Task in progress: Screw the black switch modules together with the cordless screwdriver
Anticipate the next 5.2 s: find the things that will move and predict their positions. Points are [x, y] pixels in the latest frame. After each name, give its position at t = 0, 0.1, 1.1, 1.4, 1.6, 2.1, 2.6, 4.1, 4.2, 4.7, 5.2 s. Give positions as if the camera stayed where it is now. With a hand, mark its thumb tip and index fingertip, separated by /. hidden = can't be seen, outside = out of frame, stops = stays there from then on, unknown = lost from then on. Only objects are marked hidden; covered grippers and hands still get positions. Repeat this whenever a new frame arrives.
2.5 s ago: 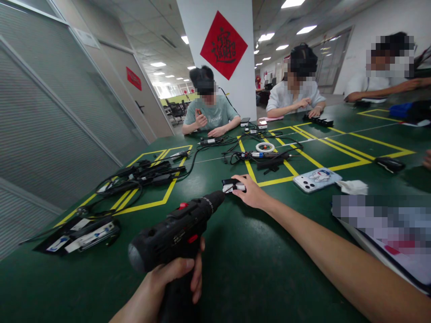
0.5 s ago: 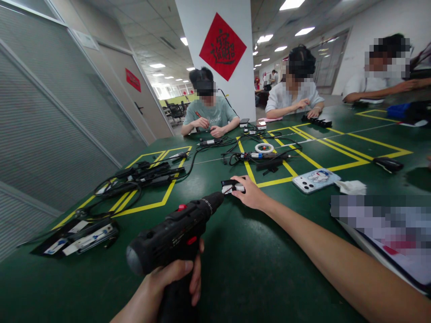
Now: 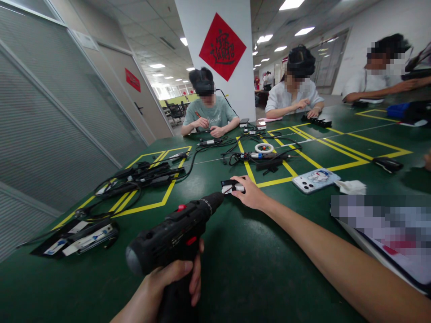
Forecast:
left hand: [193, 258]/[204, 240] [193, 258]/[203, 239] [192, 258]/[202, 247] [192, 258]/[199, 245] [192, 258]/[200, 246] [194, 258]/[203, 233] [190, 264]/[202, 239] [198, 265]/[202, 253] [199, 265]/[201, 254] [198, 264]/[200, 256] [195, 260]/[203, 251]

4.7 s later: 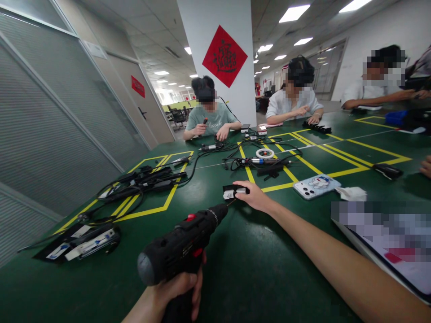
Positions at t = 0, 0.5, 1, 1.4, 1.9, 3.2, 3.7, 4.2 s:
left hand: [201, 270]/[203, 262] [198, 266]/[205, 257] [200, 266]/[204, 251] [202, 265]/[207, 252] [200, 267]/[203, 256] stops

